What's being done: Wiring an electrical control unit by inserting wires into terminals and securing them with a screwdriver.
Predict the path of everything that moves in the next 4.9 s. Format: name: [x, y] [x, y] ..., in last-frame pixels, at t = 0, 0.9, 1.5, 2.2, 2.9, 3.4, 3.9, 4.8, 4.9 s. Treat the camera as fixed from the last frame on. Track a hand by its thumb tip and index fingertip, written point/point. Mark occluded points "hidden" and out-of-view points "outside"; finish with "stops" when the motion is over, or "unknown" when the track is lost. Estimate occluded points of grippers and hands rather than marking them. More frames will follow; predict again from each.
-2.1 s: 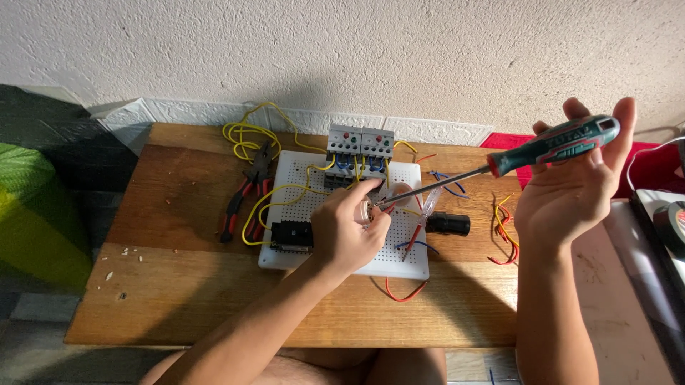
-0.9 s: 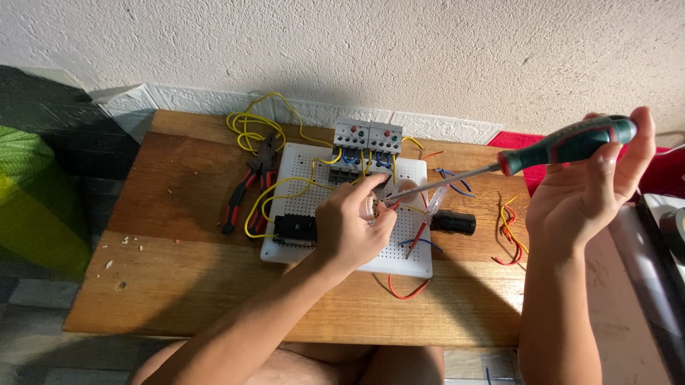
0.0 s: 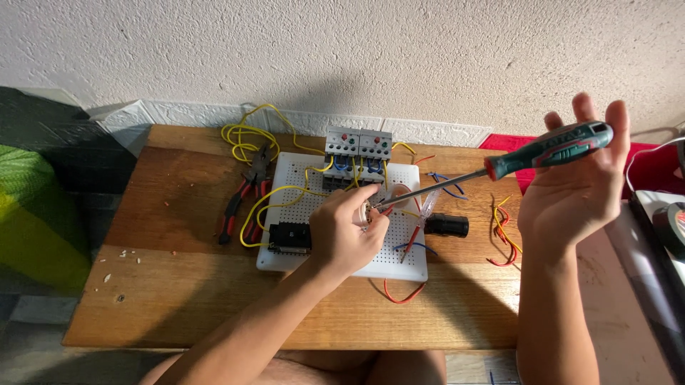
left hand: [370, 211]/[379, 189] [370, 212]/[376, 197] [369, 211]/[376, 203] [374, 213]/[377, 211] stops
right hand: [603, 152]/[615, 107] [593, 143]/[614, 112] [588, 150]/[606, 116] [599, 158]/[621, 107] [590, 148]/[613, 100] [597, 154]/[615, 106] [604, 146]/[618, 112] [600, 154]/[622, 114] [599, 148]/[621, 117]

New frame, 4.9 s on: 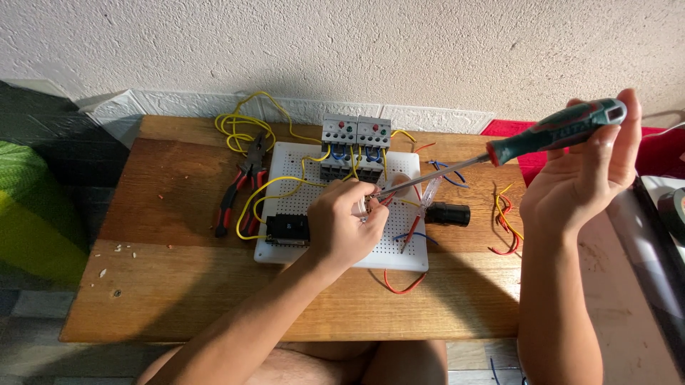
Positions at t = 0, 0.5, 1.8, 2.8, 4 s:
right hand: [606, 131]/[629, 98] [604, 135]/[631, 96] [590, 125]/[615, 92] [590, 119]/[610, 97] [595, 122]/[605, 103]

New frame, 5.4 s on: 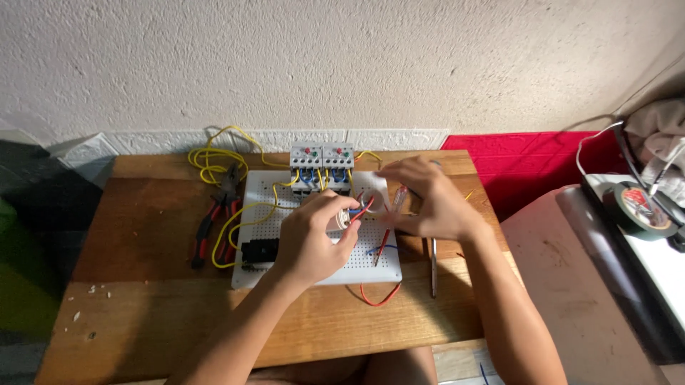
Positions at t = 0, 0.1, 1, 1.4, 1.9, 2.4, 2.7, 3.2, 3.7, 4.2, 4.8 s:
green and red handled screwdriver: [433, 244] [433, 244] [433, 244] [455, 220] [435, 223] stops
white lamp socket body: [341, 219] [336, 218] [332, 221] [332, 220] [333, 221] [333, 221] [335, 226] [341, 228] [349, 236] stops
left hand: [355, 221]/[355, 210] [352, 217]/[349, 209] [350, 219]/[343, 209] [354, 219]/[342, 210] [354, 219]/[343, 211] [354, 219]/[343, 212] [357, 222]/[358, 204] [357, 233]/[362, 195] [357, 225]/[369, 198] [359, 225]/[371, 196] [359, 224]/[371, 204]
right hand: [379, 220]/[374, 177] [365, 226]/[361, 192] [376, 208]/[369, 183] [442, 180]/[457, 167] [440, 161]/[452, 160] [449, 168]/[458, 176] [372, 223]/[365, 187] [362, 218]/[354, 201] [363, 218]/[356, 212] [362, 215]/[354, 210] [365, 211]/[361, 197]

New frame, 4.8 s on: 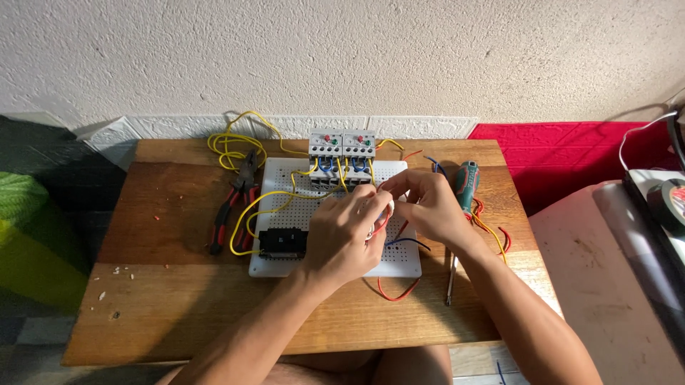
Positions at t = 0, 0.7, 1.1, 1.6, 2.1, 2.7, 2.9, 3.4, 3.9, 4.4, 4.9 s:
white lamp socket body: [371, 228] [367, 218] [365, 213] [367, 190] [363, 188] [365, 190] [364, 192] [365, 194] [364, 194] [373, 200] [366, 192]
white lamp socket cap: [386, 203] [384, 198] [382, 197] [392, 187] [387, 188] [390, 194] [388, 193] [387, 195] [387, 196] [391, 201] [386, 195]
left hand: [380, 217]/[394, 197] [375, 212]/[390, 194] [369, 209]/[378, 160] [371, 198]/[368, 175] [369, 195]/[365, 175] [366, 196]/[357, 162] [366, 195]/[357, 163] [367, 198]/[359, 160] [368, 200]/[357, 163] [375, 207]/[372, 164] [368, 198]/[361, 161]
right hand: [387, 203]/[383, 188] [392, 192]/[385, 186] [383, 211]/[375, 182] [380, 203]/[380, 174] [382, 198]/[375, 164] [377, 207]/[383, 182] [377, 203]/[382, 191] [379, 208]/[381, 183] [378, 210]/[373, 179] [390, 189]/[366, 179] [378, 214]/[384, 185]

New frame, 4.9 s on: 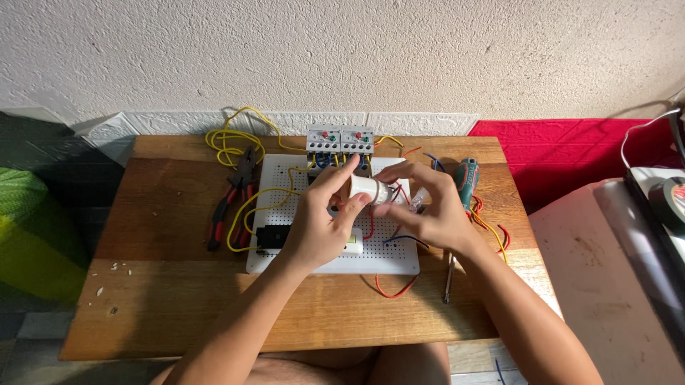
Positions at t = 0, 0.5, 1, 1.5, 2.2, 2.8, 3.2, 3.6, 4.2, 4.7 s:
left hand: [365, 195]/[358, 158] [363, 196]/[357, 156] [363, 191]/[357, 156] [368, 198]/[365, 160] [369, 200]/[367, 166] [370, 199]/[366, 171] stops
right hand: [375, 211]/[381, 182] [379, 198]/[376, 182] [367, 217]/[377, 172] [384, 195]/[376, 203] [378, 203]/[377, 188] [370, 214]/[373, 183] [379, 208]/[374, 195] [378, 210]/[370, 191] stops

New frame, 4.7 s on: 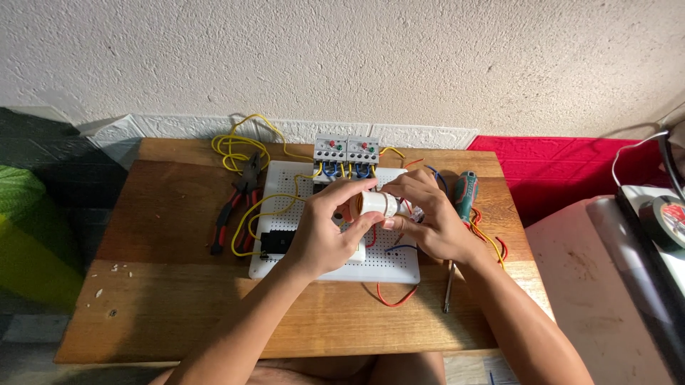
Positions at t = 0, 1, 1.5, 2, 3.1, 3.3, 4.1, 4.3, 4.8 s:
white lamp socket body: [372, 204] [360, 214] [358, 223] [362, 227] [363, 215] [368, 206] [435, 151] [418, 154] [418, 154]
white lamp socket cap: [392, 205] [381, 212] [381, 222] [384, 224] [381, 212] [385, 202] [425, 169] [415, 166] [415, 166]
left hand: [379, 212]/[378, 180] [351, 229]/[368, 201] [367, 235]/[369, 206] [322, 166]/[320, 157] [366, 229]/[371, 195] [375, 221]/[369, 186] [344, 183]/[337, 154] [338, 179]/[333, 151] [317, 166]/[317, 144]
right hand: [381, 221]/[379, 196] [402, 199]/[392, 189] [428, 175]/[417, 176] [466, 171]/[482, 172] [400, 211]/[393, 194] [373, 234]/[374, 195] [416, 167]/[432, 157] [434, 163]/[437, 155] [454, 181]/[468, 174]

